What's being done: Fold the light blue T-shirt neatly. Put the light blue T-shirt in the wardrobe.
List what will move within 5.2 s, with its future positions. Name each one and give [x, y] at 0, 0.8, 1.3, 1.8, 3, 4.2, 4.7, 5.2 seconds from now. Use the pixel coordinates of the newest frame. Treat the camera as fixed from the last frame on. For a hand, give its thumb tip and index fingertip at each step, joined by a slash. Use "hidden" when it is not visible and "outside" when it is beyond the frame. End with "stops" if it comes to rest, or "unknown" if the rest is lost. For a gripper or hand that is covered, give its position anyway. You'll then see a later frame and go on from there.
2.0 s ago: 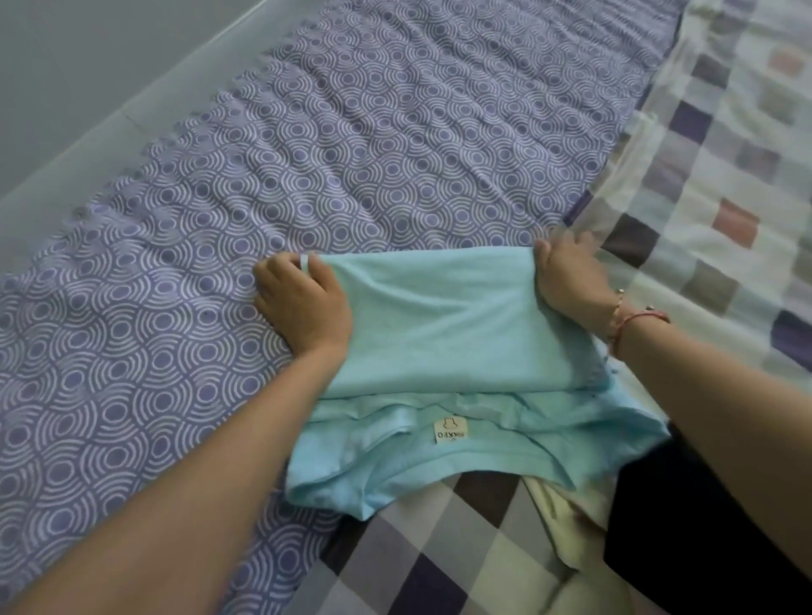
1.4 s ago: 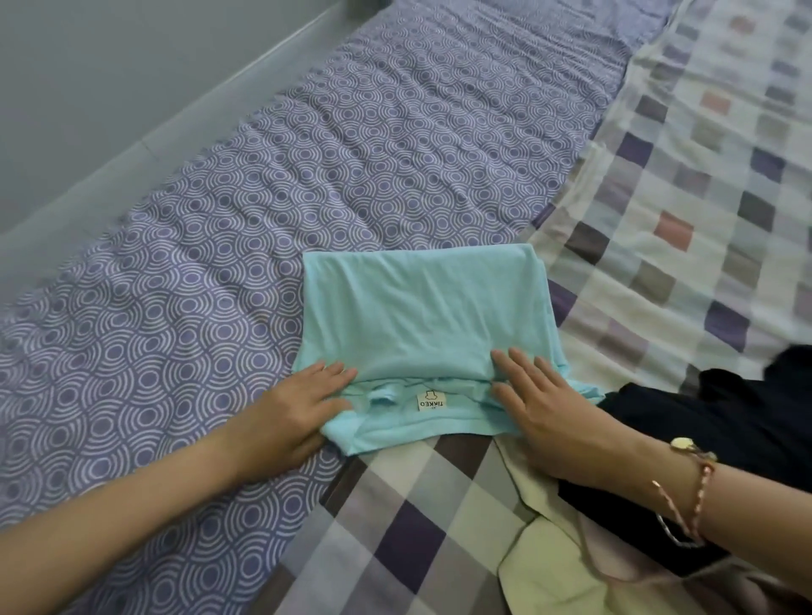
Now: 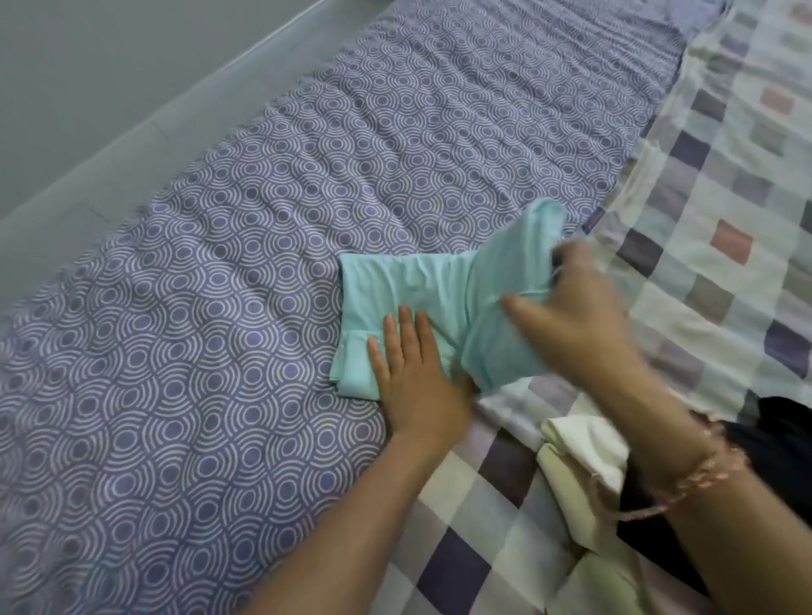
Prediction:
light blue T-shirt: [459, 311] [401, 281] [406, 318] [457, 446] hidden hidden hidden hidden
left hand: [470, 355]/[414, 310] [376, 314]/[352, 299] [381, 289]/[352, 325] [405, 450]/[416, 440] unknown
right hand: [510, 283]/[538, 255] [390, 318]/[399, 285] [384, 320]/[388, 286] [556, 441]/[505, 427] unknown

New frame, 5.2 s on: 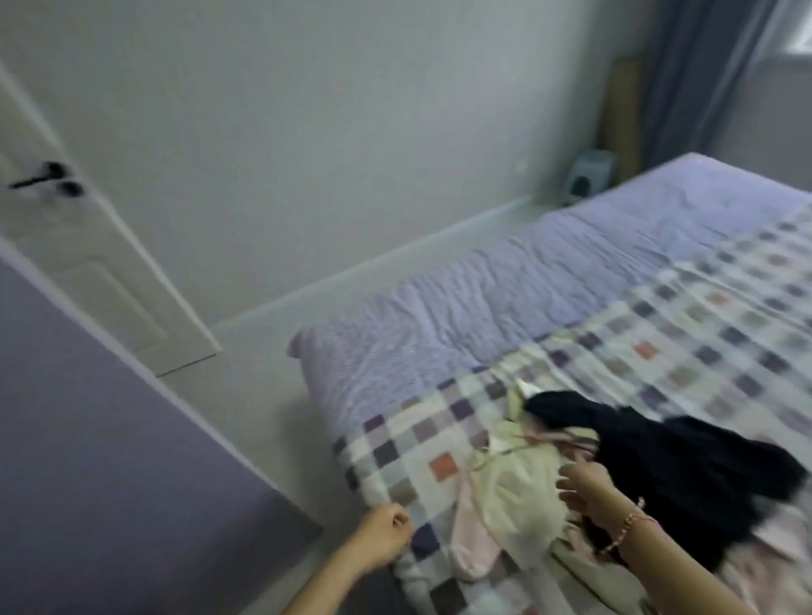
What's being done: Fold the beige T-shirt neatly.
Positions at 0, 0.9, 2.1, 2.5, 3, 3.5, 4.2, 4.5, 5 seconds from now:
beige T-shirt with cat print: [520, 488] [529, 510] [596, 244] [535, 278] [513, 255] [501, 260] [495, 316] [494, 333] [492, 312]
left hand: [407, 521]/[409, 533] [500, 454]/[496, 458] [548, 237]/[547, 226] [423, 137]/[422, 145] [365, 138]/[358, 130] [405, 155]/[401, 154] [438, 316]/[439, 319] [411, 379]/[406, 384] [416, 337]/[417, 342]
right hand: [562, 478]/[562, 479] [552, 502]/[545, 494] [695, 24]/[685, 39] [683, 161]/[686, 169] [620, 177]/[614, 184] [617, 203]/[617, 207] [530, 347]/[525, 346] [500, 429]/[503, 426] [517, 344]/[529, 365]

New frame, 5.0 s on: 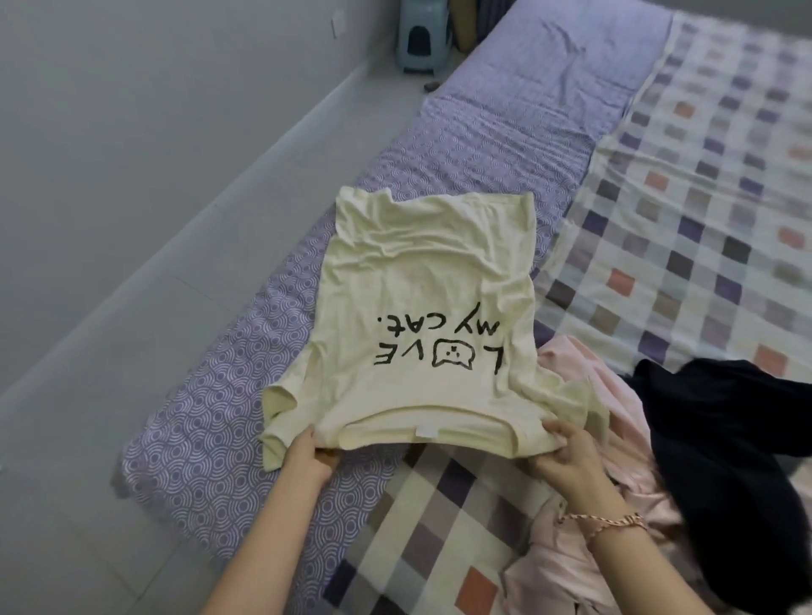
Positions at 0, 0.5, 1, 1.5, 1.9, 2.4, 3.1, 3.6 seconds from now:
beige T-shirt with cat print: [429, 323] [435, 274] [460, 268] [398, 149] outside [422, 316] [418, 353] [416, 356]
left hand: [323, 418]/[325, 414] [202, 266]/[214, 269] outside outside unknown
right hand: [525, 412]/[526, 403] [699, 265]/[686, 281] outside outside outside [542, 426]/[543, 441] [338, 366]/[364, 341] [419, 435]/[432, 443]

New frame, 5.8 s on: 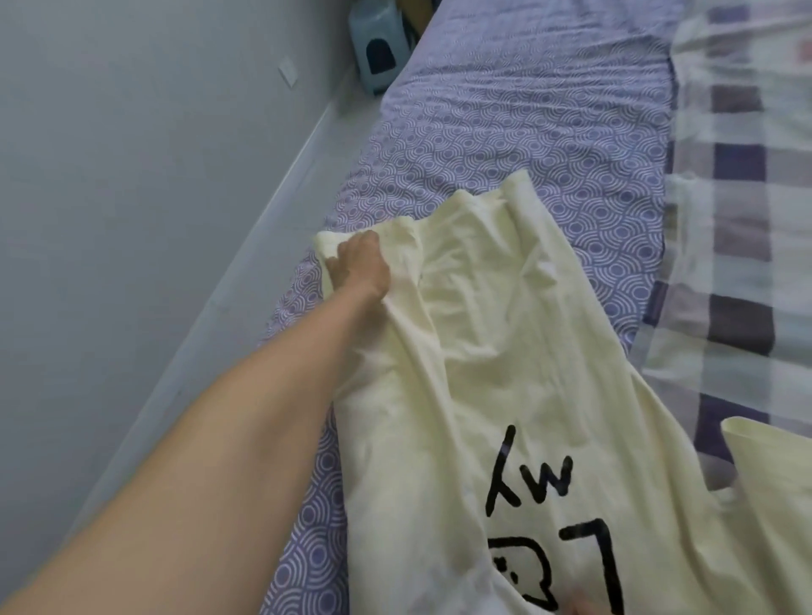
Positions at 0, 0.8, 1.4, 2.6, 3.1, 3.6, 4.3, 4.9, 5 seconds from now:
beige T-shirt with cat print: hidden [469, 398] [478, 401] [551, 558] [609, 612] outside [506, 586] outside outside

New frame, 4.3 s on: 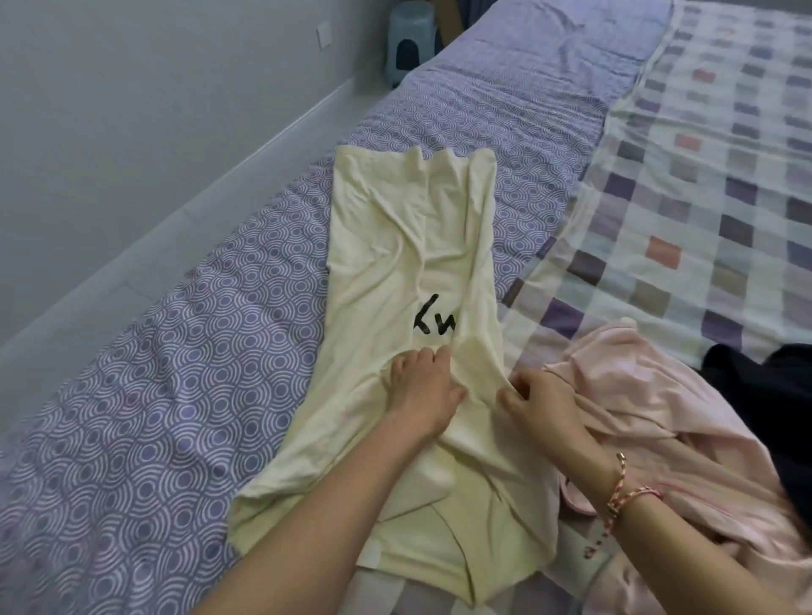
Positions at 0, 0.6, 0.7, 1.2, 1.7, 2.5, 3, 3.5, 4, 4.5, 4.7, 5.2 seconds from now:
beige T-shirt with cat print: [406, 361] [400, 355] [397, 359] [399, 361] [408, 296] [400, 276] [395, 254] [399, 306] [400, 309] [394, 316] [391, 327] [393, 403]
left hand: [463, 379]/[445, 343] [384, 412]/[365, 465] [386, 397]/[370, 435] [344, 343]/[311, 352] [368, 206]/[348, 188] [355, 167]/[351, 178] [350, 164]/[349, 162] [332, 238]/[328, 243] [326, 214]/[329, 235] [347, 225]/[351, 223] [341, 265]/[336, 250] [321, 305]/[317, 311]
right hand: [506, 388]/[506, 399] [436, 450]/[430, 412] [439, 462]/[434, 411] [453, 378]/[455, 371] [465, 197]/[470, 211] [445, 153]/[454, 147] [443, 182]/[440, 165] [457, 238]/[459, 240] [449, 215]/[453, 227] [442, 234]/[443, 228] [454, 266]/[451, 244] [476, 312]/[477, 312]

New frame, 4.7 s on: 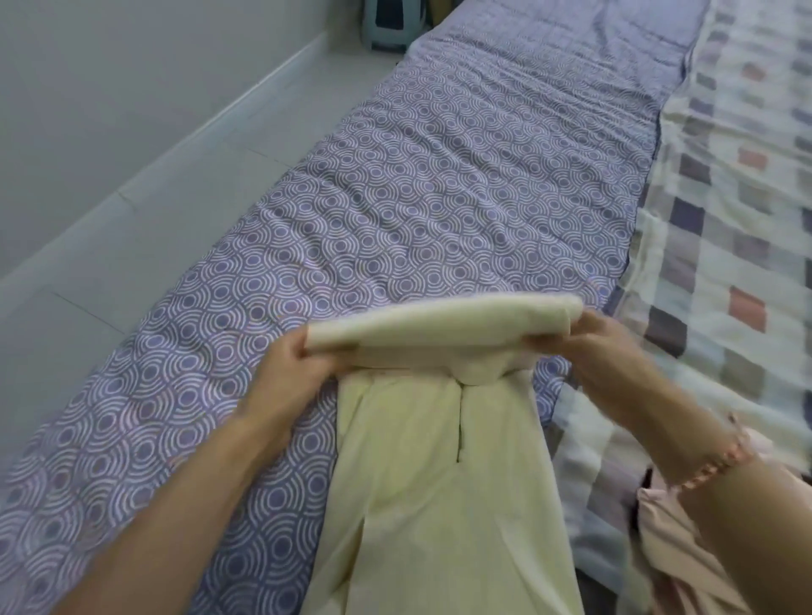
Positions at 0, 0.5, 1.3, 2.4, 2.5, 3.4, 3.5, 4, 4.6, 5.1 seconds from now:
beige T-shirt with cat print: [444, 450] [449, 561] [446, 517] [459, 587] outside outside outside outside outside outside
left hand: [366, 353]/[357, 329] [335, 408]/[328, 412] [323, 344]/[311, 359] [351, 470]/[349, 435] outside/[336, 569] outside outside outside [336, 571]/outside [295, 551]/[298, 592]
right hand: [525, 350]/[518, 315] [552, 412]/[552, 411] [553, 343]/[566, 346] [546, 457]/[534, 414] [582, 587]/[594, 543] outside outside outside [578, 552]/[574, 570] [576, 547]/[571, 572]

